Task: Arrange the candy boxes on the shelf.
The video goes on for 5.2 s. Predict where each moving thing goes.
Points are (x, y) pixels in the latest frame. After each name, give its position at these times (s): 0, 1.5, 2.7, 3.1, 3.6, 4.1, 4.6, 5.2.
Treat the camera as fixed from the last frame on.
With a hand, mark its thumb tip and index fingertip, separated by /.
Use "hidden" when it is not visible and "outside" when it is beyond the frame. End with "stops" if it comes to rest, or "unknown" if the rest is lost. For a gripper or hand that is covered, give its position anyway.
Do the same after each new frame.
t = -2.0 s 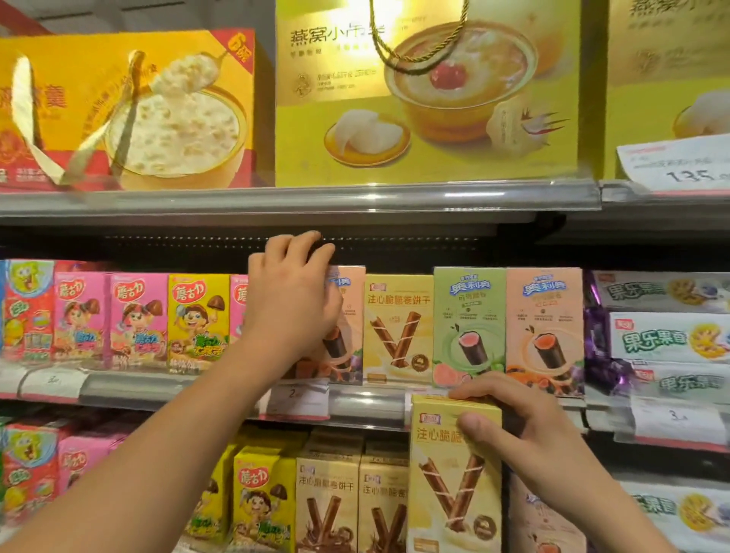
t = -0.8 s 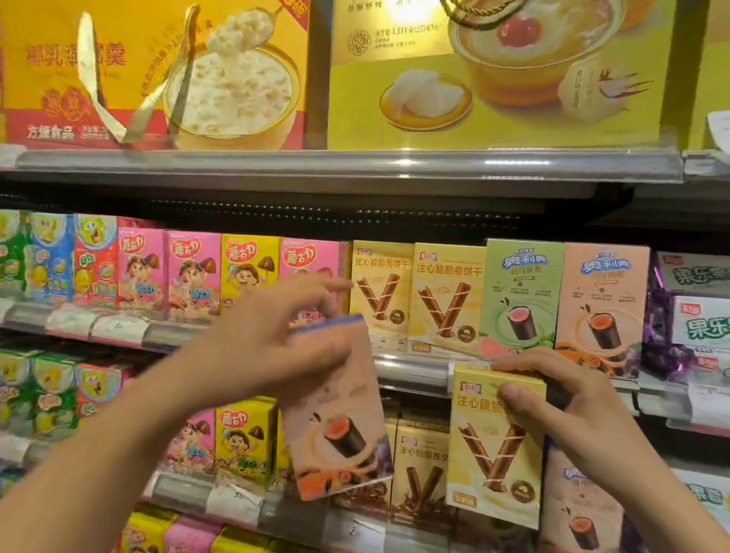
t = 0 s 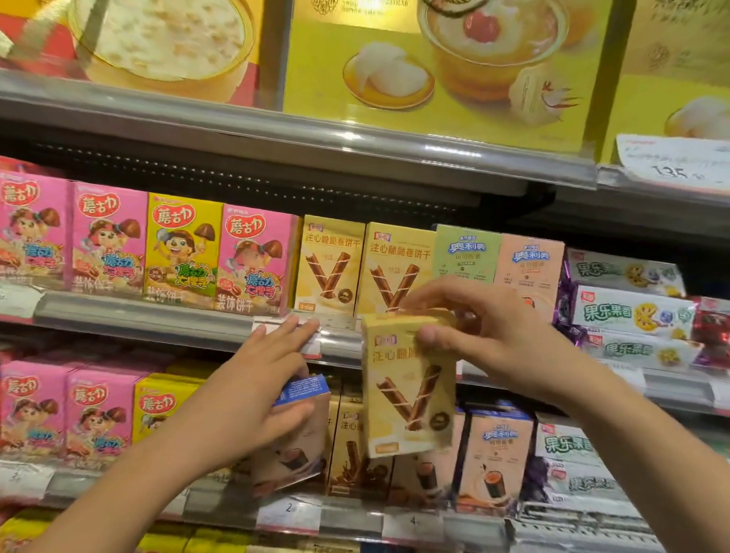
pale yellow wafer roll box: (408, 384) (330, 273) (324, 274) stops
peach Oreo box with blue top: (291, 439) (290, 443) (292, 448) (296, 451) (297, 451) (301, 453) (305, 456) (346, 467)
green Oreo box: (464, 265) (464, 265) (461, 286) stops
peach Oreo box: (528, 279) (528, 279) (528, 279) (528, 279) (526, 295) (528, 296) (525, 294) (523, 292)
left hand: (318, 407)/(311, 392) (322, 401)/(309, 393) (316, 409)/(304, 401) (319, 413)/(305, 404) (320, 415)/(306, 405) (321, 416)/(306, 407) (325, 414)/(312, 404) (364, 436)/(359, 407)
right hand: (422, 331)/(405, 306) (335, 238)/(321, 210) (455, 251)/(444, 221) (454, 240)/(446, 228) (504, 245)/(500, 229) (523, 249)/(514, 239) (531, 269)/(519, 225) (411, 462)/(401, 408)

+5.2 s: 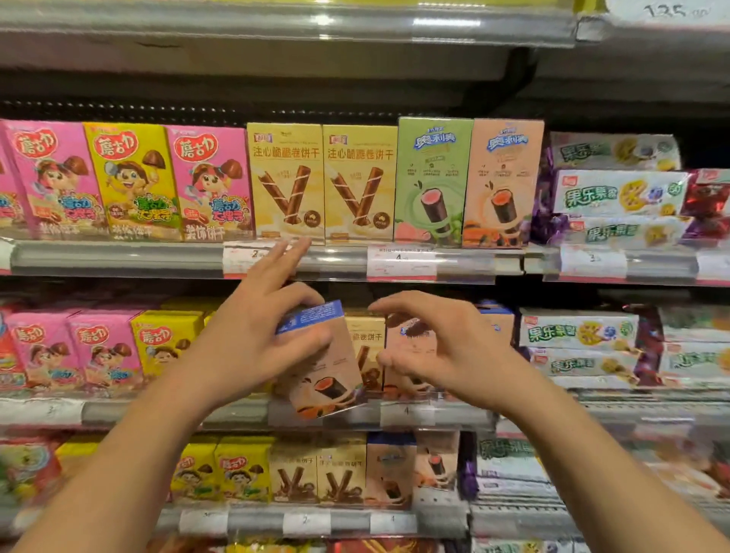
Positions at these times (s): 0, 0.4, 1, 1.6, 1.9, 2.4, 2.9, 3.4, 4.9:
peach Oreo box with blue top: (319, 363) (405, 448) (466, 478) (442, 471) (446, 477) (434, 533) outside outside outside
left hand: (332, 334)/(330, 312) (373, 387)/(374, 369) (370, 467)/(364, 422) (378, 476)/(361, 419) (376, 478)/(362, 417) outside/(426, 509) outside/(396, 544) outside/(379, 547) outside/(391, 545)
right hand: (380, 353)/(369, 307) (410, 432)/(417, 397) (483, 488)/(475, 459) (460, 479)/(452, 449) (462, 487)/(452, 456) (450, 544)/(441, 507) (463, 460)/(467, 443) (464, 466)/(462, 446) (458, 468)/(459, 450)

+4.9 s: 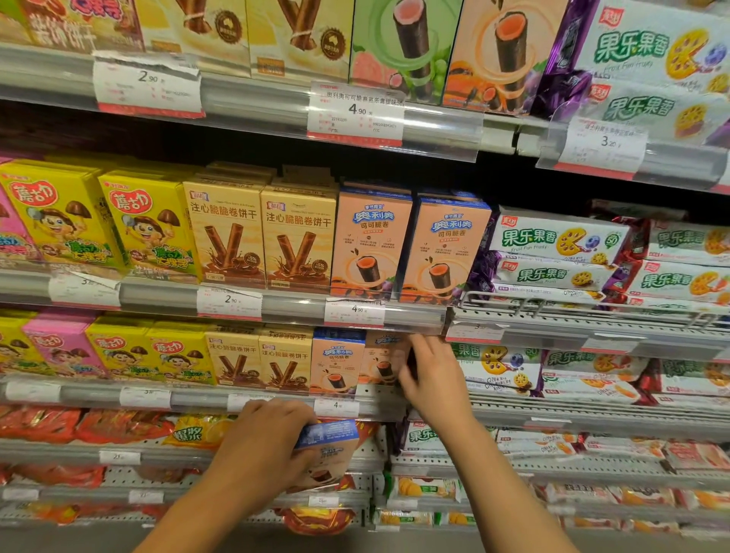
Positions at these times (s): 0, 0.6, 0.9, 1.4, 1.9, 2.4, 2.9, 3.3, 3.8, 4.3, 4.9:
peach Oreo box with blue top: (325, 454) (358, 438) (377, 431) (394, 370) (383, 372) (379, 369) (378, 366) (382, 364) (385, 363) stops
left hand: (330, 446)/(322, 429) (365, 438)/(357, 423) (354, 414)/(348, 369) (313, 377)/(298, 316) (308, 380)/(297, 316) (307, 383)/(298, 316) (310, 385)/(298, 316) (311, 382)/(301, 315) (181, 350)/(158, 301) (139, 356)/(110, 293) (94, 343)/(95, 294)
right hand: (403, 366)/(407, 350) (373, 445)/(362, 413) (406, 425)/(396, 395) (427, 386)/(416, 350) (413, 395)/(400, 358) (399, 391)/(396, 354) (390, 384)/(392, 352) (355, 373)/(354, 329) (344, 376)/(350, 324) (302, 372)/(317, 324) (184, 364)/(181, 309)

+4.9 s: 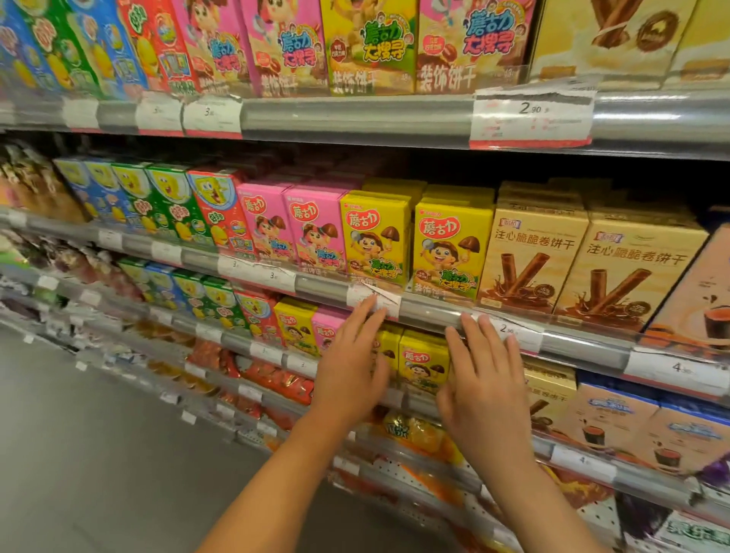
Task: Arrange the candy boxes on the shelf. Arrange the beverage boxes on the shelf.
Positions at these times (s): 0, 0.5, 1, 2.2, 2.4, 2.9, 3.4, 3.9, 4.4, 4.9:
yellow mushroom biscuit box: (298, 327) (299, 322) (300, 340) (325, 217) (325, 219) (317, 219) (310, 221) (318, 297) (338, 324) (360, 329)
pink mushroom biscuit box: (473, 34) (473, 34) (473, 34) (473, 34) (473, 34) outside (454, 3) (370, 354) (359, 396) (345, 404)
left hand: (382, 350)/(384, 306) (292, 346)/(294, 301) (272, 363)/(284, 331) (311, 194)/(308, 173) (309, 191)/(302, 171) (303, 191)/(296, 173) (293, 184)/(298, 168) (316, 279)/(330, 250) (330, 377)/(337, 301) (315, 361)/(337, 315)
right hand: (453, 386)/(454, 331) (431, 363)/(457, 327) (423, 367)/(455, 327) (429, 79)/(439, 2) outside outside outside (349, 317)/(376, 265) (347, 369)/(357, 332) (376, 390)/(373, 351)

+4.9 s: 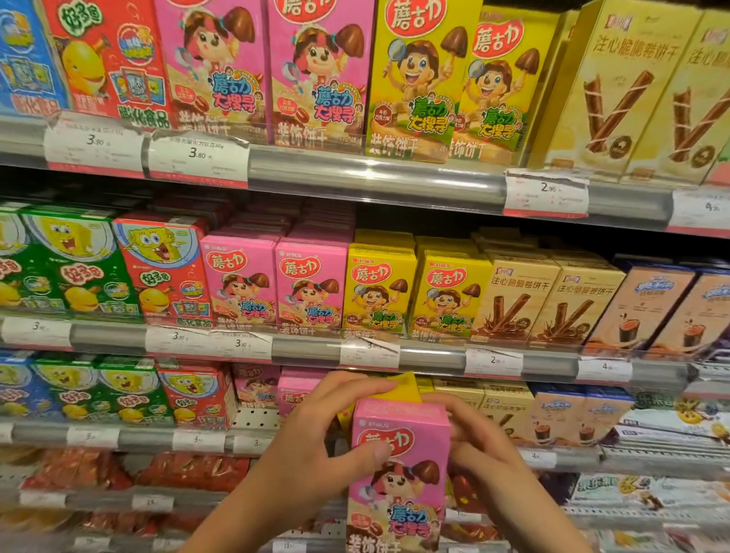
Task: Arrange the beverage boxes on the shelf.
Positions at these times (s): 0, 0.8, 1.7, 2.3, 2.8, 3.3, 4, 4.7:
yellow mushroom biscuit box: (394, 390) (413, 472) (282, 503) (293, 450) (295, 450) (292, 448) stops
pink mushroom biscuit box: (398, 479) (327, 472) (226, 439) (241, 416) (243, 407) (249, 403) (257, 398) (257, 392)
left hand: (391, 441)/(396, 382) (321, 464)/(319, 426) (206, 481)/(210, 430) (215, 447)/(227, 399) (218, 436)/(226, 393) (227, 424)/(238, 387) (223, 433)/(240, 383) (255, 431)/(247, 385)
right hand: (436, 452)/(412, 410) (410, 469)/(413, 429) (297, 524)/(302, 488) (307, 467)/(313, 419) (306, 463)/(313, 421) (302, 464)/(309, 418) (304, 467)/(313, 432) (306, 455)/(306, 411)

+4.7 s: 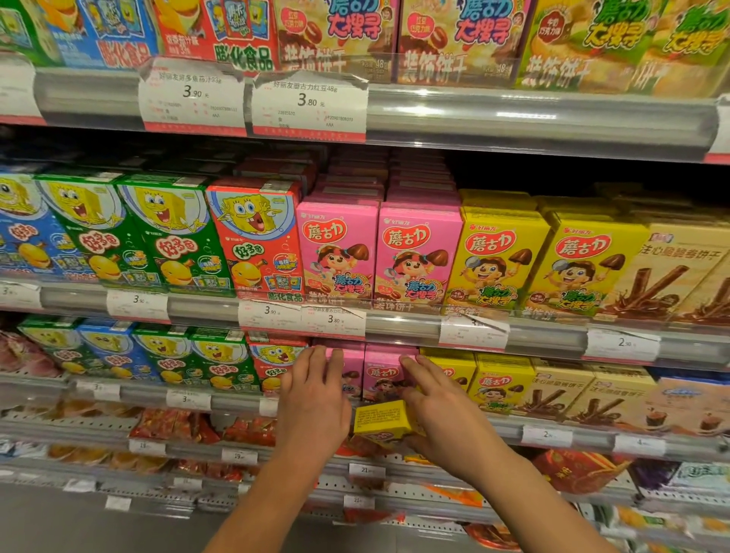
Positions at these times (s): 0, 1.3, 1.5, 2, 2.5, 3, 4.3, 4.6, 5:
yellow mushroom biscuit box: (383, 422) (279, 414) (277, 410) (275, 414) (341, 415) (492, 388) outside outside outside
pink mushroom biscuit box: (346, 367) (330, 356) stops
left hand: (343, 404)/(332, 359) (237, 372)/(236, 345) (238, 367)/(240, 343) (241, 365)/(243, 342) (256, 370)/(266, 336) (457, 311)/(490, 260) (539, 218)/(567, 132) (541, 218)/(568, 133) (551, 218)/(572, 135)
right hand: (401, 434)/(396, 388) (289, 420)/(289, 386) (286, 416)/(284, 377) (283, 424)/(282, 380) (342, 397)/(369, 399) (507, 360)/(514, 317) outside outside outside

